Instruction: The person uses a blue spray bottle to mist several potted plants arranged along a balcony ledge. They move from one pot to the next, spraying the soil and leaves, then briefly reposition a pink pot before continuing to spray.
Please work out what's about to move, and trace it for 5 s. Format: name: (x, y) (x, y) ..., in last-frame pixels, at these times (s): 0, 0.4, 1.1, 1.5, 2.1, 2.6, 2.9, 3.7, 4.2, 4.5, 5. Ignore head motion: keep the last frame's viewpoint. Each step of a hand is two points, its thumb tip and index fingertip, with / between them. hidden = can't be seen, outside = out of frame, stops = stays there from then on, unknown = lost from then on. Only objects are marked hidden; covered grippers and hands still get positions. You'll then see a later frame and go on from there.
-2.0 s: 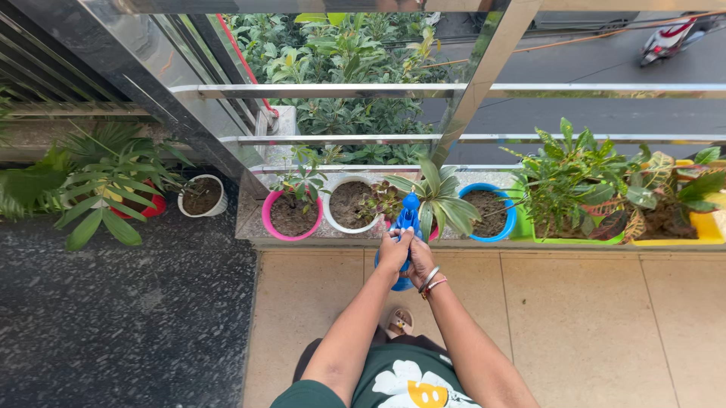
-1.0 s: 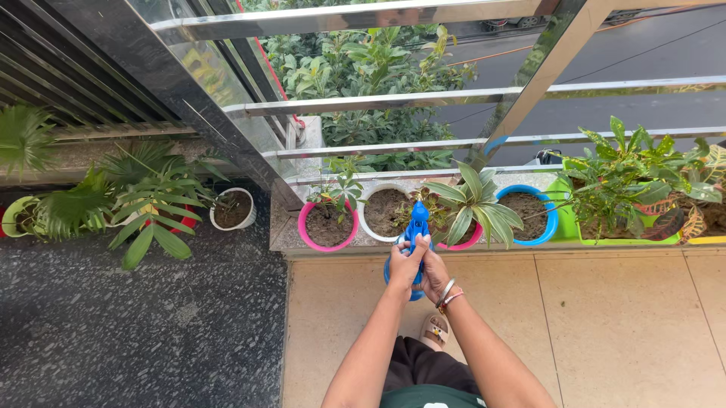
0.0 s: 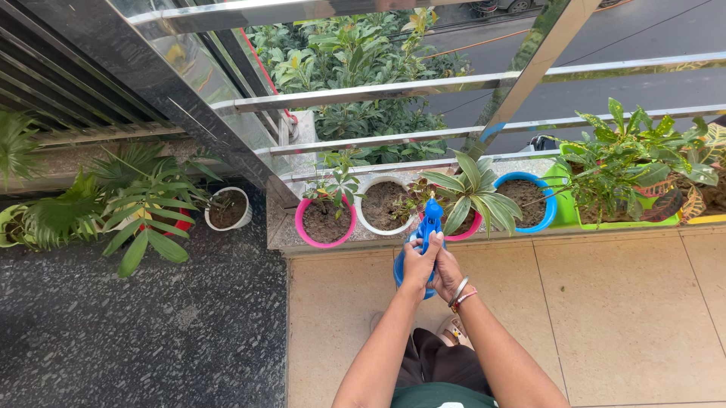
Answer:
blue spray bottle: (423, 247) (440, 245) (527, 237) (554, 233) (578, 233) (617, 238) (608, 241) (517, 237) (414, 242) (391, 238) (381, 230)
left hand: (438, 239)/(422, 244) (456, 236)/(440, 239) (544, 223)/(521, 229) (572, 217)/(546, 224) (598, 216)/(566, 223) (641, 225)/(603, 228) (633, 226)/(596, 231) (523, 229)/(502, 236) (423, 237)/(408, 243) (395, 231)/(384, 238) (383, 221)/(373, 232)
right hand: (435, 238)/(420, 247) (449, 236)/(436, 240) (544, 221)/(528, 228) (566, 217)/(554, 224) (593, 213)/(573, 218) (637, 223)/(616, 224) (628, 226)/(609, 231) (519, 233)/(506, 237) (419, 237)/(409, 243) (389, 235)/(382, 239) (377, 223)/(371, 234)

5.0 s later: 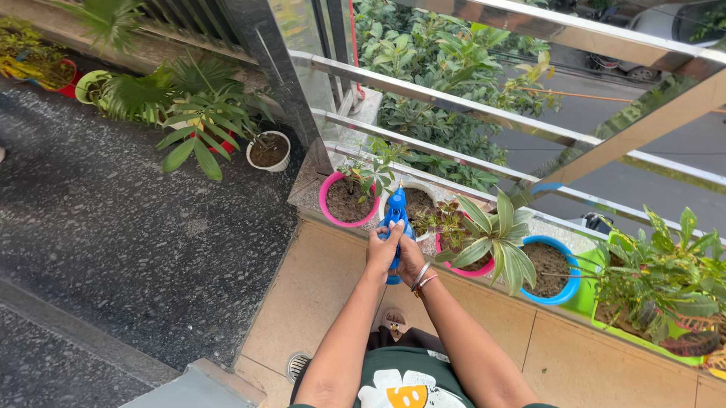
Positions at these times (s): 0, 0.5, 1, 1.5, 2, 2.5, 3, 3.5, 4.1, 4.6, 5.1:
blue spray bottle: (395, 233) (362, 223) (301, 199) (295, 201) (298, 198) (301, 211) (292, 207) (307, 218) (306, 224) (316, 239) (331, 242)
left hand: (401, 225)/(387, 231) (370, 201)/(364, 178) (296, 148)/(296, 127) (305, 182)/(308, 178) (298, 162)/(298, 155) (307, 192)/(307, 183) (296, 169)/(294, 149) (315, 209)/(312, 199) (319, 222)/(317, 210) (326, 228)/(327, 218) (335, 241)/(333, 228)
right hand: (394, 225)/(384, 233) (358, 219)/(353, 222) (309, 196)/(309, 208) (299, 196)/(294, 198) (308, 203)/(306, 208) (309, 209)/(306, 213) (304, 207)/(299, 217) (310, 209)/(304, 212) (323, 219)/(311, 223) (320, 224)/(315, 231) (330, 237)/(326, 240)

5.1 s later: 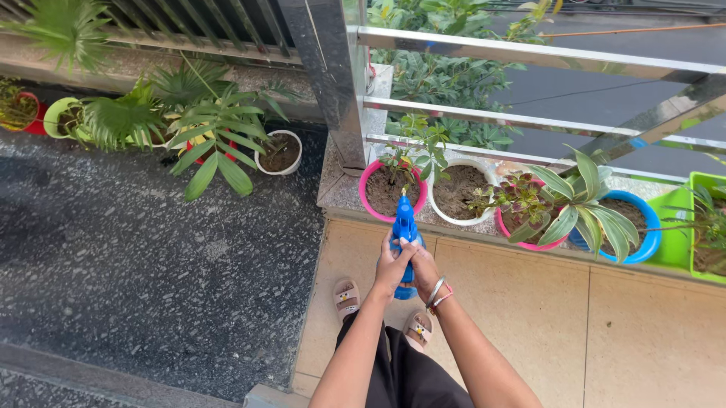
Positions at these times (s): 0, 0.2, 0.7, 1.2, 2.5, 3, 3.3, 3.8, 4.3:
left hand: (413, 245)/(397, 229) (416, 248)/(397, 233) (408, 239)/(396, 224) (375, 201)/(364, 188) (372, 198)/(364, 184) (373, 199)/(367, 184) (372, 199)/(369, 184) (368, 193)/(369, 179) (365, 190)/(370, 177)
right hand: (405, 241)/(396, 245) (415, 240)/(399, 249) (420, 230)/(402, 245) (430, 226)/(419, 241) (420, 228)/(406, 239) (424, 231)/(407, 239) (418, 230)/(407, 238) (426, 224)/(411, 234) (421, 229)/(411, 235)

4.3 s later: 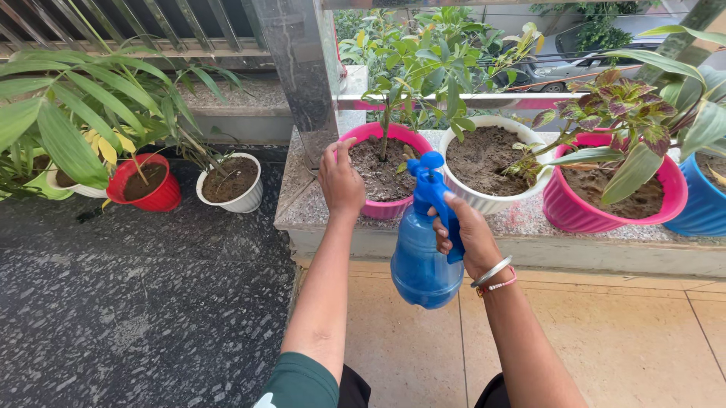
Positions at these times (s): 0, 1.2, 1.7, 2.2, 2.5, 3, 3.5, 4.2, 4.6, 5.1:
blue spray bottle: (428, 238) (440, 245) (492, 254) (493, 250) (497, 253) (497, 255) (483, 254) (426, 246) (427, 245) (419, 246)
left hand: (346, 165)/(351, 138) (361, 183)/(343, 158) (393, 177)/(384, 158) (518, 210)/(496, 196) (527, 216)/(505, 195) (522, 222)/(500, 201) (516, 229)/(474, 202) (386, 198)/(356, 172) (390, 197)/(357, 167) (393, 189)/(383, 172)
right hand: (451, 191)/(433, 214) (471, 208)/(452, 221) (514, 219)/(493, 224) (531, 220)/(501, 228) (514, 230)/(495, 219) (518, 231)/(495, 235) (511, 228)/(480, 247) (480, 198)/(453, 227) (464, 202)/(447, 223) (458, 206)/(439, 224)

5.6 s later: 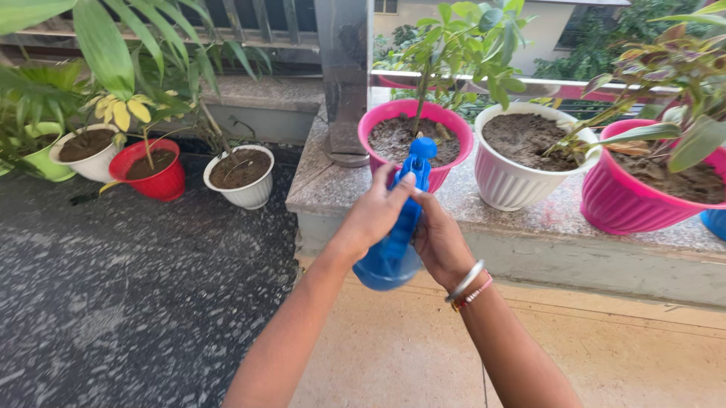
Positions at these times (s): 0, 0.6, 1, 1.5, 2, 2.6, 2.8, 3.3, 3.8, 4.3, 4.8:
blue spray bottle: (397, 221) (377, 218) (393, 215) (433, 212) (439, 209) (439, 182) (428, 153) (405, 117) (413, 113) (434, 81) outside
left hand: (411, 174)/(391, 160) (382, 159)/(386, 157) (397, 159)/(389, 154) (439, 165)/(429, 152) (448, 174)/(435, 156) (457, 169)/(430, 157) (459, 132)/(429, 131) (457, 66)/(402, 131) (446, 78)/(408, 119) (443, 31)/(443, 6) outside
right hand: (417, 193)/(399, 195) (395, 178)/(375, 178) (404, 178)/(386, 187) (451, 167)/(433, 191) (457, 175)/(443, 192) (468, 186)/(445, 199) (467, 161)/(438, 174) (470, 70)/(403, 123) (437, 87)/(406, 127) (447, 93)/(417, 135) (450, 95)/(429, 142)

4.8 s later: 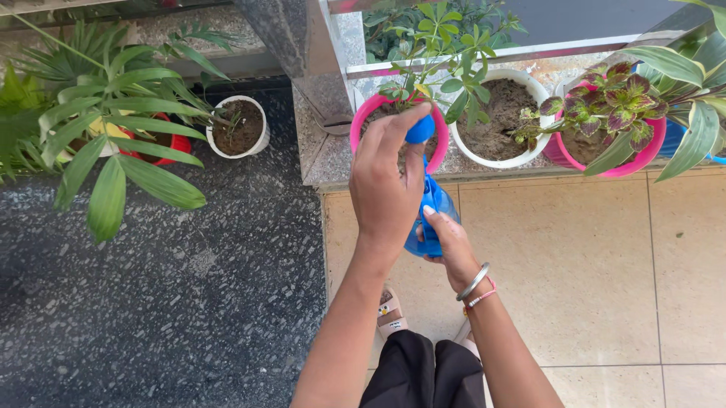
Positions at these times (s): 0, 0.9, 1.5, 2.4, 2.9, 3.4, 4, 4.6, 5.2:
blue spray bottle: (428, 210) (432, 208) (418, 202) (412, 205) (410, 210) (469, 209) (521, 205) (505, 202) (448, 203)
left hand: (422, 142)/(423, 109) (434, 195)/(424, 165) (420, 199)/(412, 191) (419, 199)/(412, 191) (422, 202)/(413, 194) (501, 206)/(471, 198) (551, 192)/(520, 189) (531, 192)/(505, 187) (453, 199)/(443, 187)
right hand: (429, 213)/(419, 224) (431, 213)/(417, 216) (431, 208)/(414, 212) (420, 208)/(407, 214) (424, 206)/(409, 214) (493, 207)/(473, 215) (541, 199)/(520, 207) (523, 201)/(503, 206) (452, 207)/(441, 215)

